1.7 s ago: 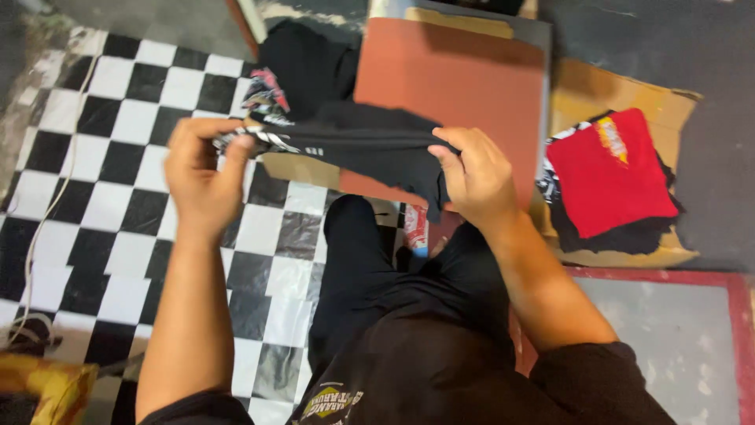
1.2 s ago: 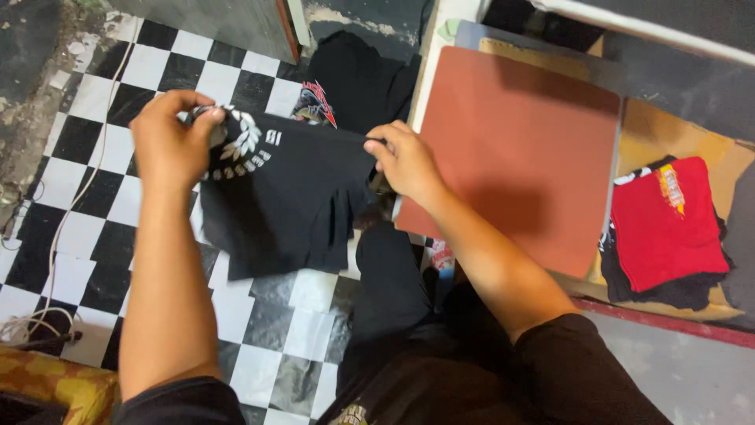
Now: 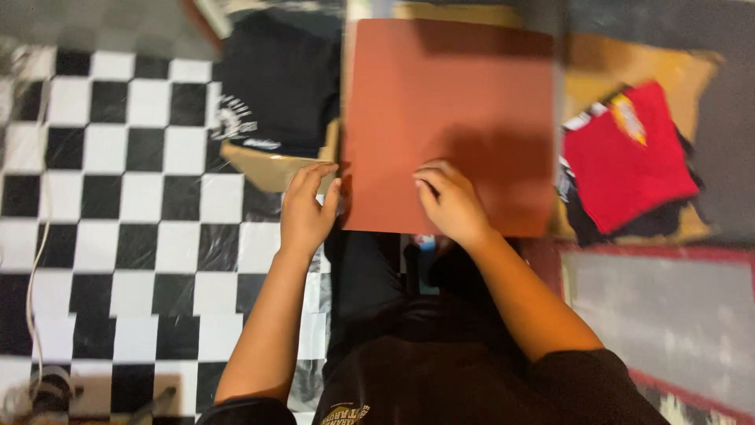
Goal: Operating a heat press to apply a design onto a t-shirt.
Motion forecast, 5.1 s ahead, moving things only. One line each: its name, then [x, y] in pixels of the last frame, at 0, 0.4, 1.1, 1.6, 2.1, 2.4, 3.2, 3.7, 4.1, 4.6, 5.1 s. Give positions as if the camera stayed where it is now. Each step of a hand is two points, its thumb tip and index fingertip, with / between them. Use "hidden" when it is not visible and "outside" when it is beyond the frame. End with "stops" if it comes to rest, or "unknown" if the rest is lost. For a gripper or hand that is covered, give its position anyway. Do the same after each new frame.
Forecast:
red printed t-shirt: [628, 156] [628, 156] [628, 156] [640, 144] [639, 161] [544, 247] [409, 287] [415, 235] [423, 216] [415, 191] [422, 197]
left hand: [337, 182]/[334, 167] [472, 184]/[471, 169] [523, 185]/[523, 171] [521, 188]/[519, 175] [610, 199]/[606, 185] [617, 215]/[629, 213] [347, 244]/[376, 238] [339, 237]/[333, 233] [322, 161]/[313, 151] [411, 187]/[401, 146] [383, 168]/[361, 119]
right hand: [422, 182]/[420, 175] [529, 192]/[527, 185] [546, 172]/[566, 149] [578, 163]/[589, 149] [687, 193]/[699, 184] [605, 232]/[622, 215] [463, 283]/[453, 259] [519, 228]/[513, 221] [568, 178]/[579, 158] [446, 192]/[455, 155] [476, 173]/[509, 117]

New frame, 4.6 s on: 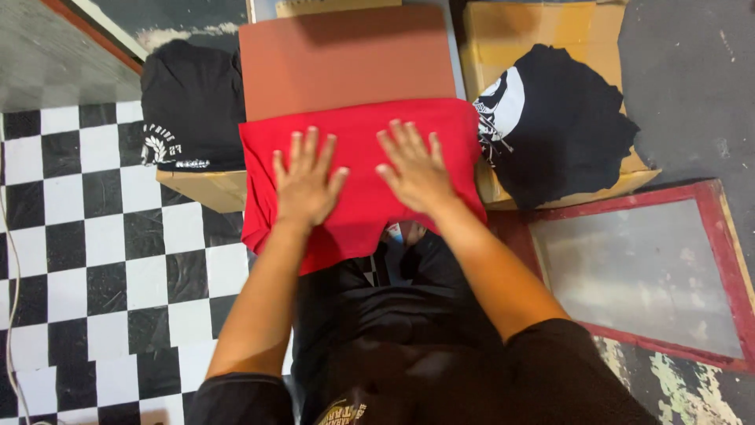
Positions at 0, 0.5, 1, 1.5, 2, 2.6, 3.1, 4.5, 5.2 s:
red printed t-shirt: [360, 177] [368, 182] [368, 196] [356, 213] [362, 35] [359, 113] [365, 122] stops
left hand: [344, 170]/[329, 134] [314, 156]/[284, 113] [330, 190]/[311, 152] [297, 209]/[296, 199] [203, 85]/[215, 51] [237, 189]/[238, 184] [257, 217]/[257, 213] [331, 128]/[307, 95] [330, 126]/[304, 94]
right hand: [378, 170]/[382, 134] [407, 148]/[428, 91] [417, 179]/[427, 146] [442, 204]/[444, 185] [528, 37]/outside [469, 184]/[465, 171] [475, 195]/[466, 182] [399, 121]/[407, 85] [388, 129]/[395, 99]

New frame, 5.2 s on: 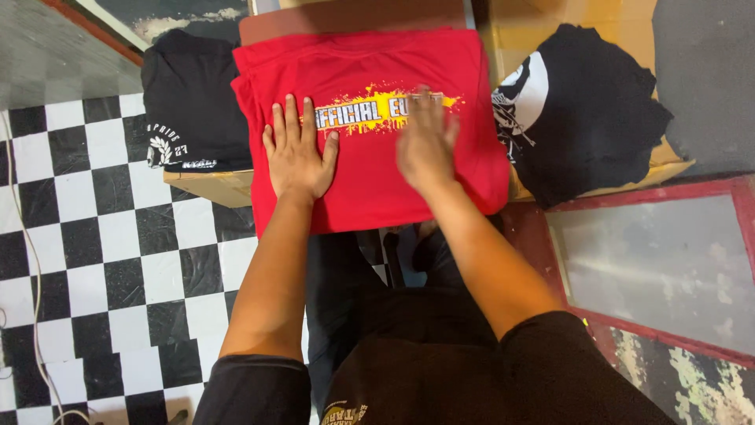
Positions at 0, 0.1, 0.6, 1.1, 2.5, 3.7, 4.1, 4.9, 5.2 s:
red printed t-shirt: [370, 130] [373, 131] [376, 130] [373, 124] [373, 134] [377, 148] [379, 163] [372, 139] [374, 142]
left hand: [334, 133]/[305, 98] [333, 134]/[305, 97] [334, 132]/[306, 97] [335, 128]/[306, 92] [265, 89]/[254, 82] [286, 260]/[292, 239] [265, 258]/[265, 256] [297, 238]/[306, 197] [301, 245]/[305, 217]
right hand: [397, 134]/[404, 101] [368, 143]/[371, 106] [441, 124]/[458, 93] [481, 106]/[484, 109] [438, 124]/[451, 95] [477, 251]/[472, 235] [487, 258]/[484, 236] [473, 209]/[461, 186] [480, 212]/[469, 181]

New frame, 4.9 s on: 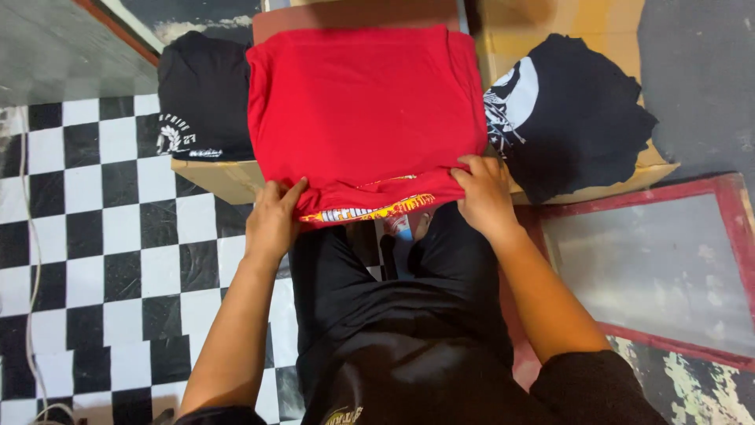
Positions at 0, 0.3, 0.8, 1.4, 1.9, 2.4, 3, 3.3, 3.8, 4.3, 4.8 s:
red printed t-shirt: [368, 128] [370, 129] [379, 158] [377, 203] [381, 203] [364, 135] [373, 133] [379, 153] [368, 169] [373, 176] [376, 170]
left hand: [295, 222]/[304, 181] [298, 227]/[303, 199] [309, 242]/[307, 219] [246, 179]/[279, 171] [274, 184]/[283, 192] [272, 142]/[227, 112] [246, 200]/[248, 201] [256, 209]/[262, 200] [272, 238]/[265, 246] [268, 188]/[253, 175] [314, 101]/[304, 77]
right hand: [463, 196]/[452, 174] [470, 196]/[459, 167] [497, 198]/[487, 168] [493, 179]/[463, 154] [500, 189]/[484, 175] [465, 129]/[483, 98] [505, 168]/[505, 166] [496, 188]/[496, 166] [473, 237]/[470, 223] [431, 138]/[434, 127] [437, 96]/[446, 70]

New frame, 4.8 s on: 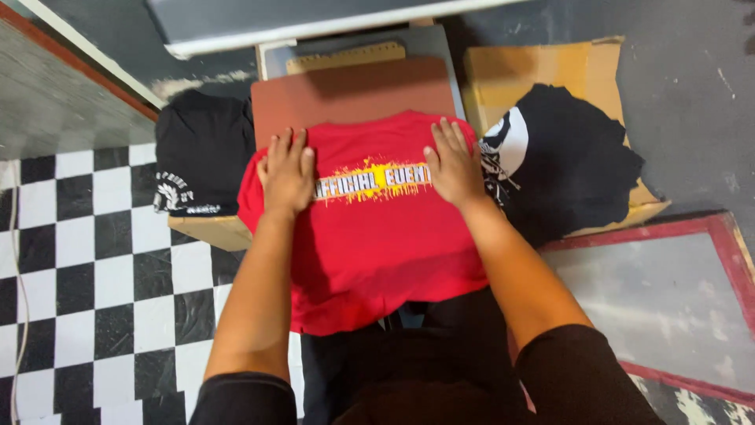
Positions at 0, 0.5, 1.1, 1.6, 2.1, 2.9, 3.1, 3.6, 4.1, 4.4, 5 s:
left hand: [311, 156]/[302, 134] [275, 153]/[256, 137] [246, 174]/[239, 181] [229, 175]/[214, 160] [268, 185]/[245, 167] [270, 213]/[239, 209] [268, 215]/[260, 224] [355, 197]/[345, 166] [301, 177]/[287, 160] [282, 179]/[249, 156] [273, 195]/[247, 190]
right hand: [428, 149]/[436, 125] [425, 153]/[432, 128] [404, 173]/[408, 143] [405, 173]/[407, 144] [403, 173]/[408, 145] [453, 195]/[487, 168] [453, 193]/[473, 166] [381, 198]/[384, 165] [440, 166]/[444, 151] [444, 149]/[461, 117] [462, 167]/[482, 160]

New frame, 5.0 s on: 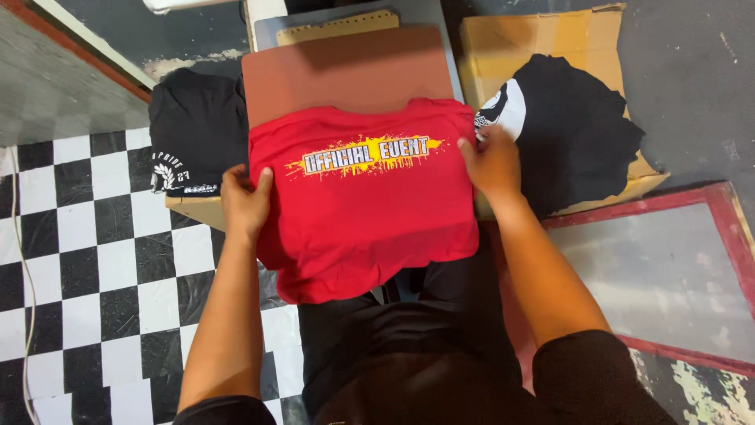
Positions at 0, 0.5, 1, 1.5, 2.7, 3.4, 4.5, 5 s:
red printed t-shirt: [366, 198] [366, 200] [376, 217] [380, 219] [384, 230] [361, 164] [376, 192] [372, 183]
heat press platen with red-brown pad: [354, 130] [354, 130] [367, 162] [368, 164] [369, 175] stops
left hand: [266, 170]/[240, 165] [273, 211]/[256, 215] [294, 247]/[279, 249] [295, 247]/[280, 247] [270, 199]/[270, 200] [237, 107]/[205, 90] [330, 148]/[310, 102] [290, 217]/[259, 194]
right hand: [459, 140]/[479, 132] [447, 177]/[470, 170] [468, 207]/[492, 199] [471, 207]/[493, 198] [499, 162]/[506, 159] [468, 83]/[492, 39] [405, 146]/[409, 96] [455, 181]/[472, 152]

